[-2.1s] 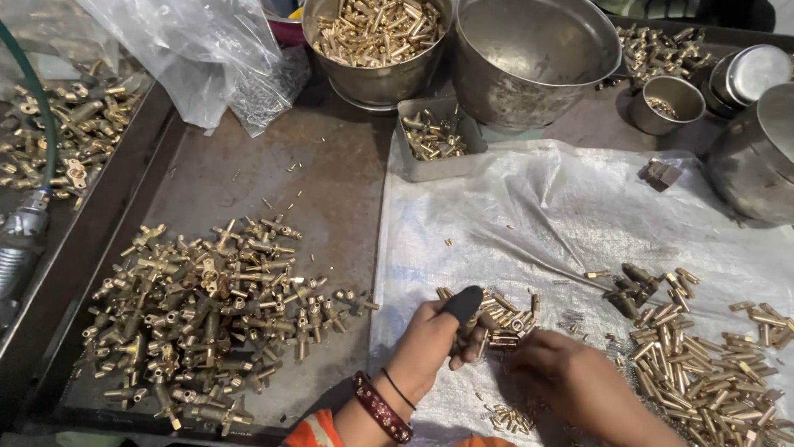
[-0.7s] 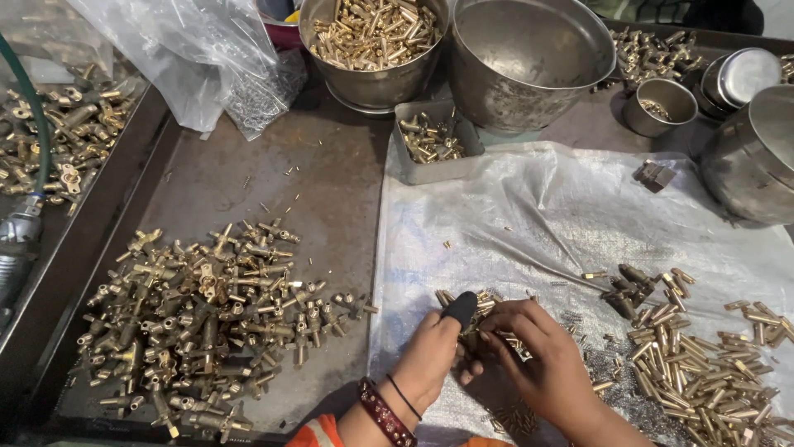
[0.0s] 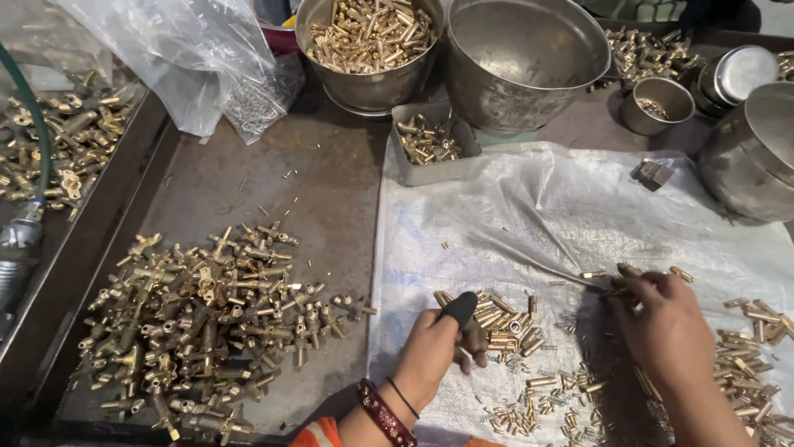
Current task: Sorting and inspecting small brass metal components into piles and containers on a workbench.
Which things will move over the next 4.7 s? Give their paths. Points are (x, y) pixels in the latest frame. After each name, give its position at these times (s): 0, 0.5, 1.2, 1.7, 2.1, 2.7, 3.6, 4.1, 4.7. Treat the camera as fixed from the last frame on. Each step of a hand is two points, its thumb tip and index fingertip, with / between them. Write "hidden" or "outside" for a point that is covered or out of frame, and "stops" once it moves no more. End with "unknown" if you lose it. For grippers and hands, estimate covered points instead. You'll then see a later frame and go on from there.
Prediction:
handful of brass valve bodies: (471, 338) (471, 334) (483, 339) (474, 328) (484, 332) (485, 334) (462, 341) (453, 330) (451, 328)
small brass valve stem: (592, 274) (592, 274) (592, 274) (588, 272) (517, 309) (496, 326) hidden hidden hidden
left hand: (463, 312)/(468, 343) (488, 351)/(489, 331) (483, 359)/(492, 341) (493, 339)/(487, 323) (492, 347)/(485, 320) (501, 355)/(510, 352) (471, 309)/(485, 323) (443, 285)/(476, 297) (449, 298)/(464, 317)
right hand: (614, 295)/(625, 276) (555, 295)/(553, 276) (507, 340)/(505, 323) (596, 284)/(591, 267) (523, 322)/(515, 304) (508, 335)/(507, 320) (492, 270)/(484, 260) (467, 306)/(453, 302) (467, 264)/(458, 247)

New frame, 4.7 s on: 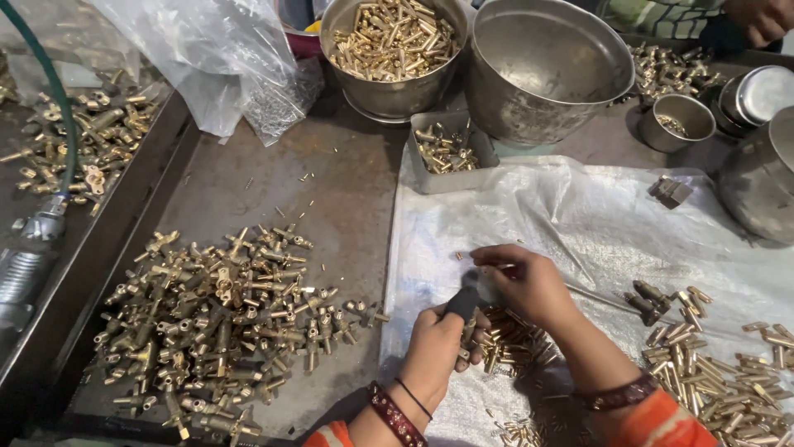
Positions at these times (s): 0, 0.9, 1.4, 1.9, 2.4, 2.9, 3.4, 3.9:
handful of brass valve bodies: (469, 338) (467, 338) (473, 349) (492, 346) (478, 327) (502, 344) (481, 322) (503, 344)
dark brass valve body: (650, 293) (650, 293) (650, 293) (652, 299) (597, 313) (520, 333) hidden hidden
left hand: (467, 308)/(482, 328) (460, 302)/(472, 316) (473, 306)/(477, 330) (491, 333)/(509, 333) (494, 344)/(500, 325) (503, 367)/(512, 338) (496, 341)/(505, 320) (504, 364)/(504, 336)
right hand: (486, 274)/(477, 257) (491, 327)/(490, 312) (485, 347)/(490, 334) (657, 312)/(664, 296) (625, 293)/(626, 275) (538, 338)/(530, 321) (558, 304)/(556, 295) (549, 325)/(549, 309)

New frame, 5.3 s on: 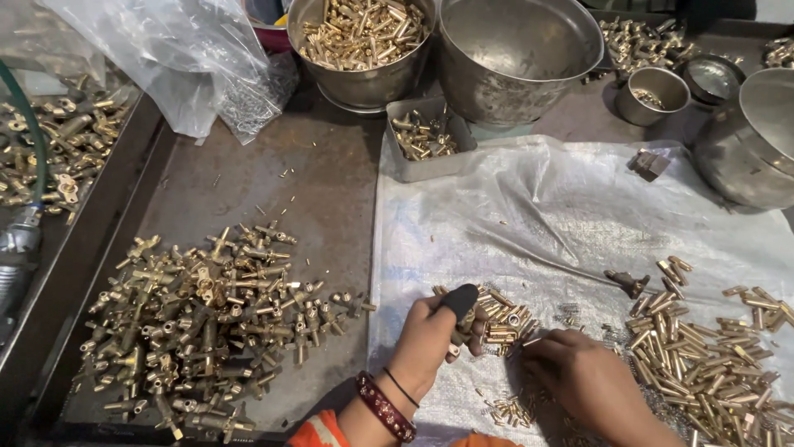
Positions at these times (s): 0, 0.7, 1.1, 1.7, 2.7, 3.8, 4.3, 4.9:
handful of brass valve bodies: (463, 329) (459, 336) (464, 341) (481, 331) (364, 297) (481, 319) (488, 326) (458, 300)
left hand: (468, 296)/(481, 317) (453, 297)/(463, 309) (468, 308)/(483, 315) (490, 335)/(499, 337) (379, 297)/(386, 258) (487, 339)/(486, 311) (488, 345)/(493, 321) (467, 323)/(479, 294)
right hand: (527, 366)/(525, 344) (483, 331)/(481, 313) (483, 338)/(490, 321) (612, 301)/(606, 273) (544, 309)/(550, 294) (541, 328)/(545, 309) (540, 327)/(539, 305) (505, 301)/(506, 285)

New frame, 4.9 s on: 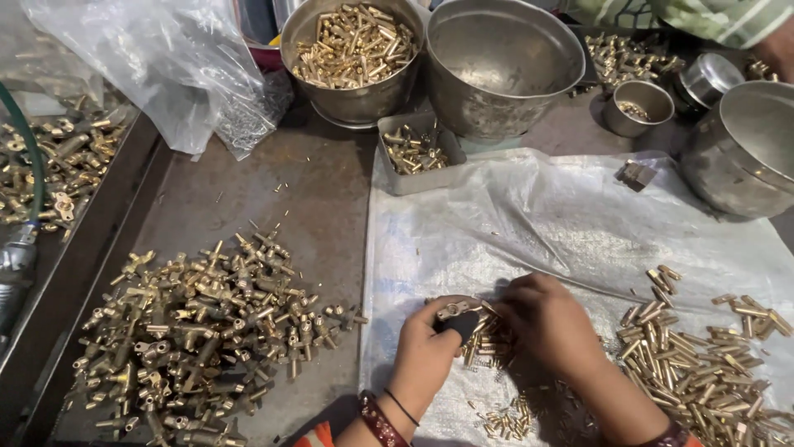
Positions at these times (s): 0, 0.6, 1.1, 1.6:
handful of brass valve bodies: (457, 310) (492, 340) (491, 351) (470, 348)
left hand: (466, 333)/(477, 304) (489, 366)/(497, 346) (497, 345)/(504, 354) (469, 329)/(484, 335)
right hand: (503, 311)/(505, 295) (511, 325)/(506, 314) (511, 356)/(502, 333) (524, 393)/(515, 368)

